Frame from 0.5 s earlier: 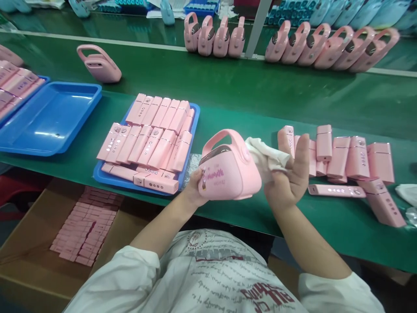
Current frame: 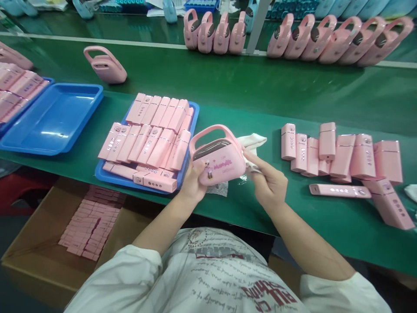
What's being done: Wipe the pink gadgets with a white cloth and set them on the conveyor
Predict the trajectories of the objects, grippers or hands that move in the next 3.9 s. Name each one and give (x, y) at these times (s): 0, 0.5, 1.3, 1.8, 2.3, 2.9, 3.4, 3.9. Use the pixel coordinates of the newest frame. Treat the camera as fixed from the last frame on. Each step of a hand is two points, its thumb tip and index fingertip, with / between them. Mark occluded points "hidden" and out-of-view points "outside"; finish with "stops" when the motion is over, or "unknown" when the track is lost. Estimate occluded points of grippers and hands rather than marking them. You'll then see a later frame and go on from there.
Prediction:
white cloth: (251, 146) (244, 143) hidden hidden hidden (233, 150) stops
pink speaker with handle: (218, 160) (238, 175) (257, 96) hidden hidden (309, 72) stops
pink speaker with handle: (108, 67) (108, 67) (108, 67) (108, 67) (108, 67) (108, 67) (144, 70) (154, 67)
left hand: (208, 161)/(207, 146) (240, 197)/(223, 152) (224, 188)/(229, 191) (231, 197)/(231, 196) (233, 194)/(232, 194) (194, 127)/(196, 125) (143, 64)/(135, 55) (163, 58)/(157, 49)
right hand: (252, 169)/(245, 153) (251, 151)/(247, 153) (275, 91)/(280, 90) unknown

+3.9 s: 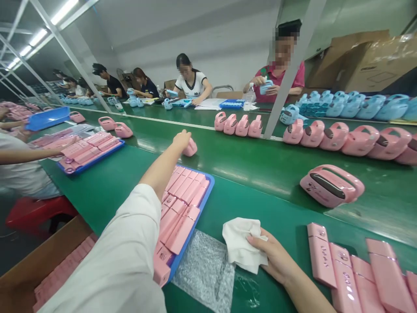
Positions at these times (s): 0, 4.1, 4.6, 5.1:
white cloth: (244, 243) hidden (246, 256) (246, 256)
pink speaker with handle: (189, 146) hidden (230, 220) (230, 221)
pink rectangular microphone: hidden (66, 221) (65, 167) (112, 178)
left hand: (197, 141)/(194, 135) (101, 211)/(100, 193) (77, 164)/(73, 163) (110, 183)/(112, 177)

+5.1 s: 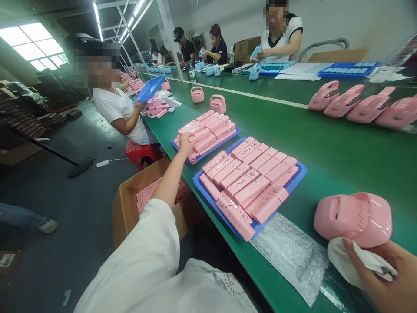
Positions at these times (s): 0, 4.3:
white cloth: (355, 263) (372, 260)
left hand: (194, 140)/(195, 135) (225, 140)/(222, 137)
right hand: (340, 239)/(352, 252) (375, 237)/(388, 232)

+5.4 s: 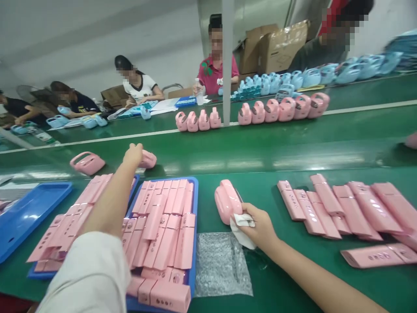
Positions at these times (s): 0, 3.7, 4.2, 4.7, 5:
white cloth: (243, 230) hidden hidden outside outside
pink speaker with handle: (228, 202) hidden hidden (259, 288) (261, 291)
pink speaker with handle: (147, 159) (216, 202) stops
left hand: (142, 155)/(142, 151) outside (59, 290)/(68, 268) (140, 228)/(147, 210) (151, 259)/(146, 232)

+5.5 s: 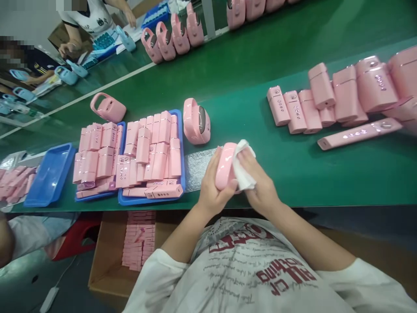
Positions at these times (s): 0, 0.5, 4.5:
white cloth: (244, 166) (266, 160) (262, 188)
pink speaker with handle: (226, 167) (223, 180) (230, 171)
left hand: (233, 180)/(223, 151) (203, 171)/(209, 174) unknown
right hand: (240, 189)/(237, 166) (278, 156)/(262, 151) (254, 208)/(251, 185)

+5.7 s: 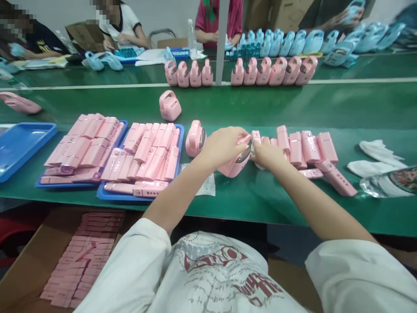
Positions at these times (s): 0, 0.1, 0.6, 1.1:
white cloth: (256, 156) (257, 153) (248, 130) (248, 121)
pink speaker with handle: (236, 156) (237, 131) (222, 105) (228, 106)
pink speaker with handle: (169, 106) (169, 106) (169, 106) (181, 102)
pink rectangular microphone: (256, 139) (255, 138) (247, 118) (238, 108)
left hand: (242, 145)/(252, 140) (242, 118)/(250, 113) (226, 101)/(223, 95) (186, 88)/(182, 90)
right hand: (249, 155)/(253, 141) (249, 156)/(251, 142) (244, 127)/(247, 121) (249, 117)/(249, 120)

